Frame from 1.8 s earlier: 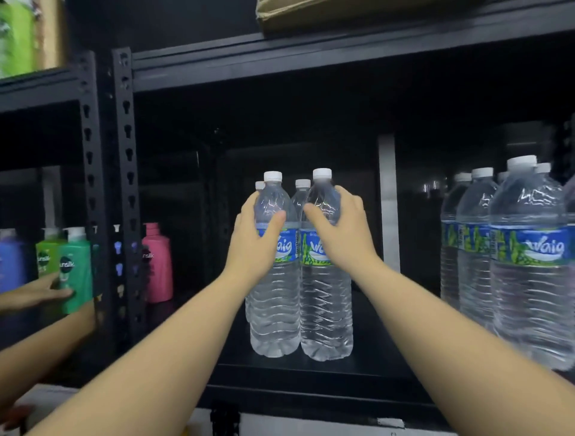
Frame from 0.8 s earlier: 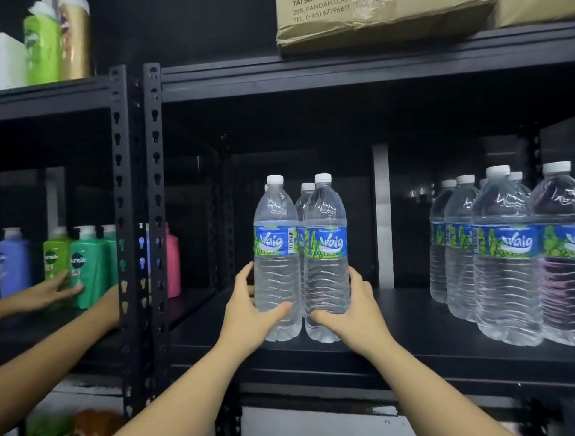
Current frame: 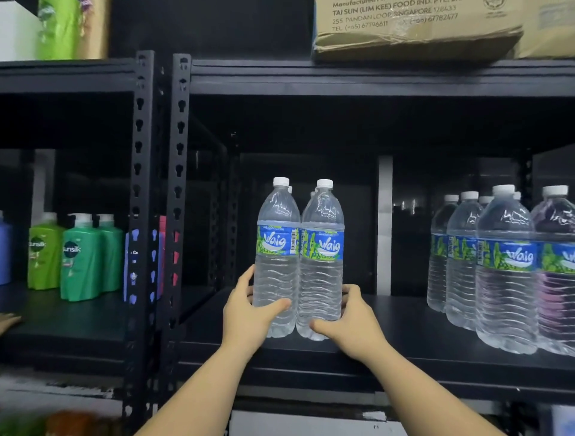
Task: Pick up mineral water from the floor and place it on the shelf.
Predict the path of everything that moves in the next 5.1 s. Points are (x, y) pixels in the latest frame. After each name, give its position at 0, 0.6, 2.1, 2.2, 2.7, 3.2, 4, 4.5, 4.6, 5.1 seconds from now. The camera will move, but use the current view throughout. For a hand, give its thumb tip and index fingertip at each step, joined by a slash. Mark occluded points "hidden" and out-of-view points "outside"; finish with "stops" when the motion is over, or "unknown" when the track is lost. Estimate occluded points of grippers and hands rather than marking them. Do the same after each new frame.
clear water bottle with blue label: (277, 261) (261, 264) outside outside hidden hidden hidden hidden hidden hidden
clear water bottle with blue label: (321, 263) (308, 267) outside outside hidden hidden hidden hidden hidden hidden
left hand: (290, 303)/(260, 263) (292, 301)/(262, 264) outside outside outside unknown
right hand: (310, 325)/(333, 291) (311, 327)/(331, 293) outside outside outside outside outside outside outside outside

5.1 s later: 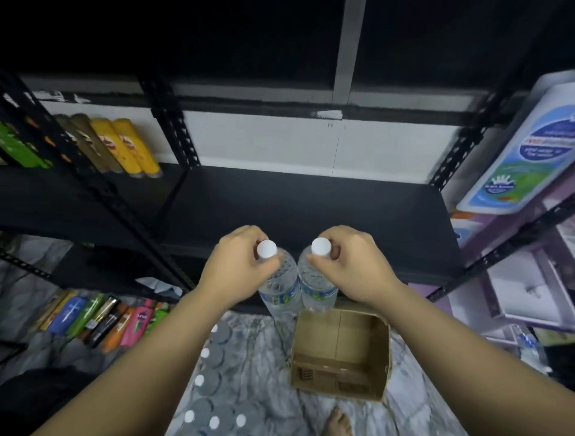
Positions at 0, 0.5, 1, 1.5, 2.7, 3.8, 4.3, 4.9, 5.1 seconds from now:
clear water bottle with blue label: (279, 283) (303, 207) (297, 194) (296, 198) (294, 200) (364, 166) (385, 152) stops
clear water bottle with blue label: (318, 279) (340, 207) (329, 195) (332, 198) (334, 204) (400, 171) (419, 155) stops
left hand: (277, 256)/(265, 253) (302, 176)/(293, 175) (305, 171)/(298, 165) (313, 223)/(281, 193) (296, 236)/(282, 208) (361, 203)/(350, 177) (379, 188)/(366, 166) stops
right hand: (313, 254)/(319, 252) (332, 168)/(342, 167) (330, 164)/(340, 163) (327, 208)/(355, 179) (318, 243)/(339, 218) (377, 212)/(393, 193) (395, 195)/(408, 178) stops

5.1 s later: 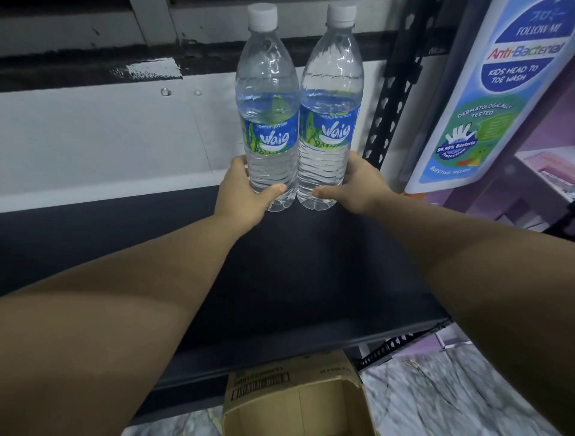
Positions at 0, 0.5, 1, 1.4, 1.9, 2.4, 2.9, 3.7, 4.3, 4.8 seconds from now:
clear water bottle with blue label: hidden hidden outside outside outside outside outside outside outside (82, 258)
left hand: (282, 186)/(252, 158) (273, 213)/(233, 185) (157, 412)/(143, 376) outside outside outside outside unknown
right hand: (312, 195)/(326, 162) (316, 208)/(347, 186) (236, 395)/(250, 345) outside outside outside outside unknown

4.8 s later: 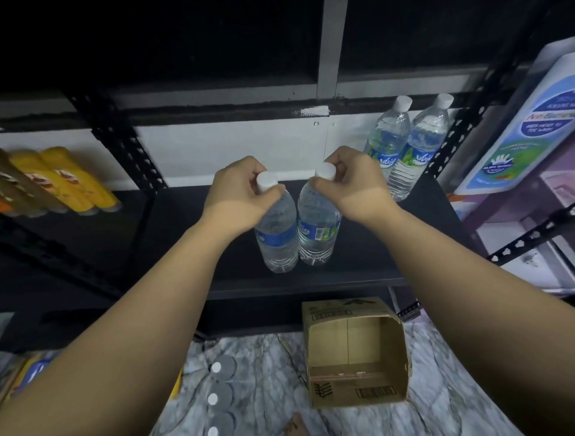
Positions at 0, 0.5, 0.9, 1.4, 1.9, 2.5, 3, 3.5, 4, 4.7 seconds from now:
clear water bottle with blue label: (276, 227) (278, 222) (278, 219) (277, 219) (280, 220) (280, 222) (310, 217) (379, 190) (381, 180) (383, 179)
clear water bottle with blue label: (318, 218) (320, 215) (321, 212) (321, 211) (324, 212) (323, 216) (351, 214) (415, 191) (415, 180) (416, 180)
left hand: (280, 186)/(267, 182) (285, 198)/(266, 176) (283, 239)/(261, 192) (284, 242)/(261, 200) (282, 242)/(264, 205) (285, 241)/(267, 194) (325, 233)/(307, 191) (401, 200)/(378, 164) (404, 187)/(386, 157) (406, 193)/(372, 165)
right hand: (313, 182)/(322, 175) (316, 197)/(329, 170) (307, 227)/(337, 185) (312, 228)/(334, 190) (317, 222)/(332, 189) (322, 232)/(330, 190) (358, 228)/(361, 191) (432, 201)/(439, 172) (438, 187)/(441, 156) (446, 199)/(464, 176)

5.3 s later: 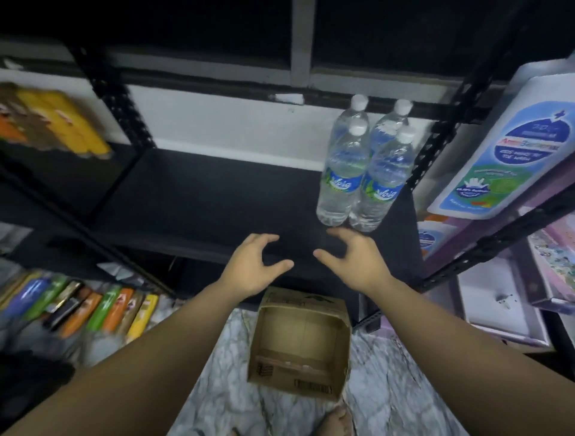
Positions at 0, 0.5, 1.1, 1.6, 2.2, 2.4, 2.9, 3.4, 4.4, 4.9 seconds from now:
clear water bottle with blue label: hidden outside outside outside outside outside outside (141, 317) (189, 196) (194, 197)
clear water bottle with blue label: hidden outside outside outside outside outside (147, 426) (205, 316) (235, 204) (240, 203)
left hand: (292, 261)/(278, 235) (137, 379)/(133, 357) outside outside outside outside (85, 426)/(77, 416) (147, 286)/(141, 277) (199, 163)/(198, 151) (198, 199)/(197, 153)
right hand: (316, 250)/(327, 229) (168, 351)/(185, 325) outside outside outside outside (139, 415)/(143, 407) (192, 288)/(198, 278) (232, 166)/(241, 157) (221, 195)/(252, 166)

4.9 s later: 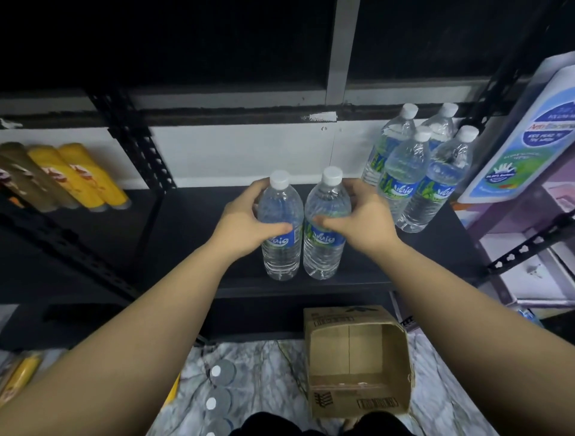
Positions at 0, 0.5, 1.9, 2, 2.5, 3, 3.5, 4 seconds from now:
clear water bottle with blue label: (280, 228) (282, 227) (457, 205) (458, 204) (461, 205) (472, 207) stops
clear water bottle with blue label: (325, 226) (325, 225) (490, 207) (493, 206) (497, 206) (505, 209) stops
left hand: (290, 229)/(277, 182) (293, 231)/(280, 184) (442, 211)/(422, 168) (440, 210)/(421, 167) (439, 213)/(417, 166) (449, 194)/(421, 169) (445, 195)/(420, 167) (439, 203)/(412, 165)
right hand: (316, 221)/(333, 186) (319, 227)/(330, 188) (461, 215)/(465, 180) (464, 213)/(467, 179) (463, 212)/(471, 174) (459, 189)/(481, 175) (456, 198)/(479, 176) (460, 212)/(488, 169)

